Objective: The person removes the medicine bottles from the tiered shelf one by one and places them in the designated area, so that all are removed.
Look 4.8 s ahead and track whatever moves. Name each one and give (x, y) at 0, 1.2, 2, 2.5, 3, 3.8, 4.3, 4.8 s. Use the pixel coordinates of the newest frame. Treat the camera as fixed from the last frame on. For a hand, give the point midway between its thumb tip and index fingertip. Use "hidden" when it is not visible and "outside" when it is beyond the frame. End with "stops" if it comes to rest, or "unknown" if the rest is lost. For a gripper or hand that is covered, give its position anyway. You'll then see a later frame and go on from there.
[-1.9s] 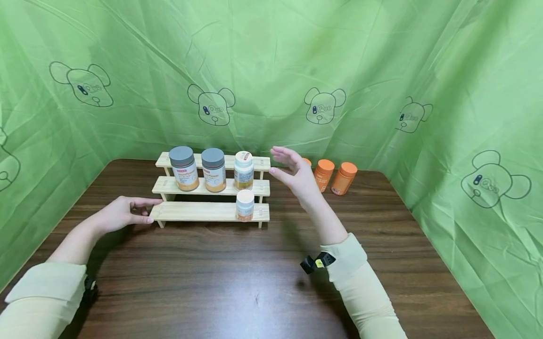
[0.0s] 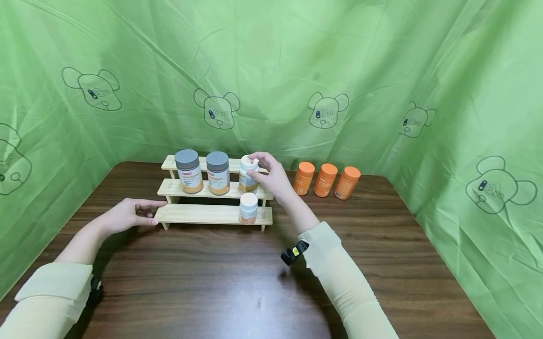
white bottle with yellow label: (249, 174) (282, 170) (304, 180) (307, 189) (304, 195) stops
right hand: (247, 164) (283, 158) (307, 170) (310, 180) (306, 187) (306, 188) (311, 178) (306, 168)

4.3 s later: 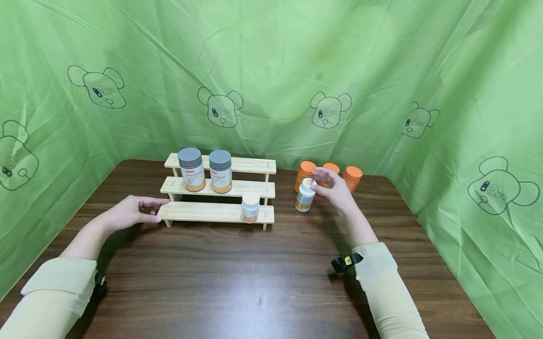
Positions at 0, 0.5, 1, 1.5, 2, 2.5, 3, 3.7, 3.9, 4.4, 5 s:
gray-capped supplement bottle: (221, 171) (221, 171) (221, 171) (221, 171) (221, 171) (221, 171) (221, 171) (221, 172) (220, 172) (223, 172) (232, 164)
right hand: (313, 177) (308, 167) (301, 157) (284, 148) (261, 146) (241, 146) (230, 149) (216, 157) (216, 158) (218, 159) (230, 150)

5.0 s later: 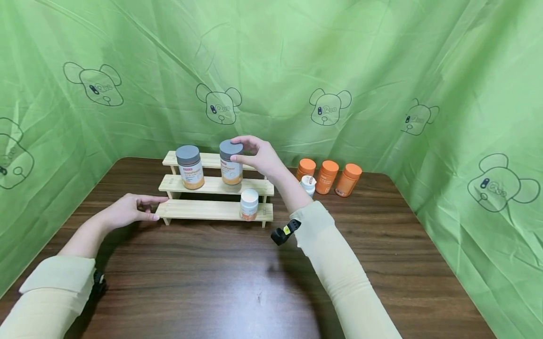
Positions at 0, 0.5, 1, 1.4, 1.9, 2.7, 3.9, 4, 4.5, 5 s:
gray-capped supplement bottle: (231, 162) (241, 158) (257, 158) (270, 162) (287, 169) (314, 178) (338, 187) (336, 188) (329, 192) (328, 195)
right hand: (228, 148) (239, 143) (256, 143) (270, 147) (291, 155) (320, 166) (345, 176) (343, 177) (335, 181) (333, 183)

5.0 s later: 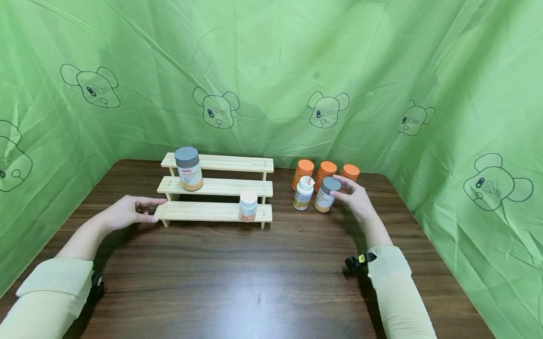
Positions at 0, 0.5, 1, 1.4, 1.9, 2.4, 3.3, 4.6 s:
right hand: (332, 183) (334, 182) (338, 177) (337, 170) (327, 162) (304, 156) (266, 137) (212, 145)

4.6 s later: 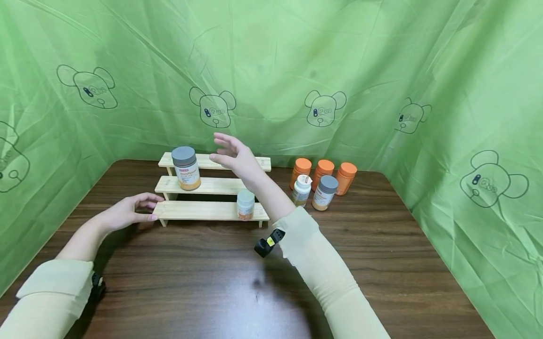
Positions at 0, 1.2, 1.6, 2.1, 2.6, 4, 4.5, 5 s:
gray-capped supplement bottle: (186, 168) (186, 168) (186, 168) (187, 167) (188, 169) (202, 158) (213, 153) (231, 148)
right hand: (209, 144) (187, 144) (179, 149) (179, 153) (179, 155) (193, 143) (207, 137) (228, 131)

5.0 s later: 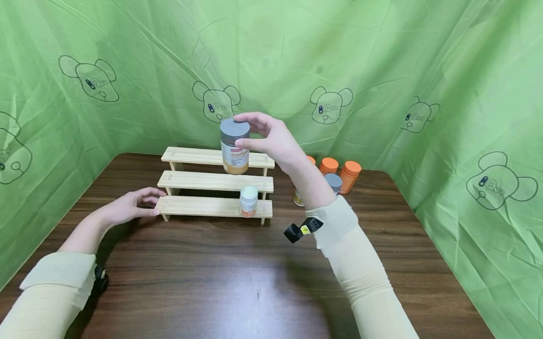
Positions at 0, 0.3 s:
gray-capped supplement bottle: (235, 146) (252, 146)
right hand: (233, 129) (251, 128)

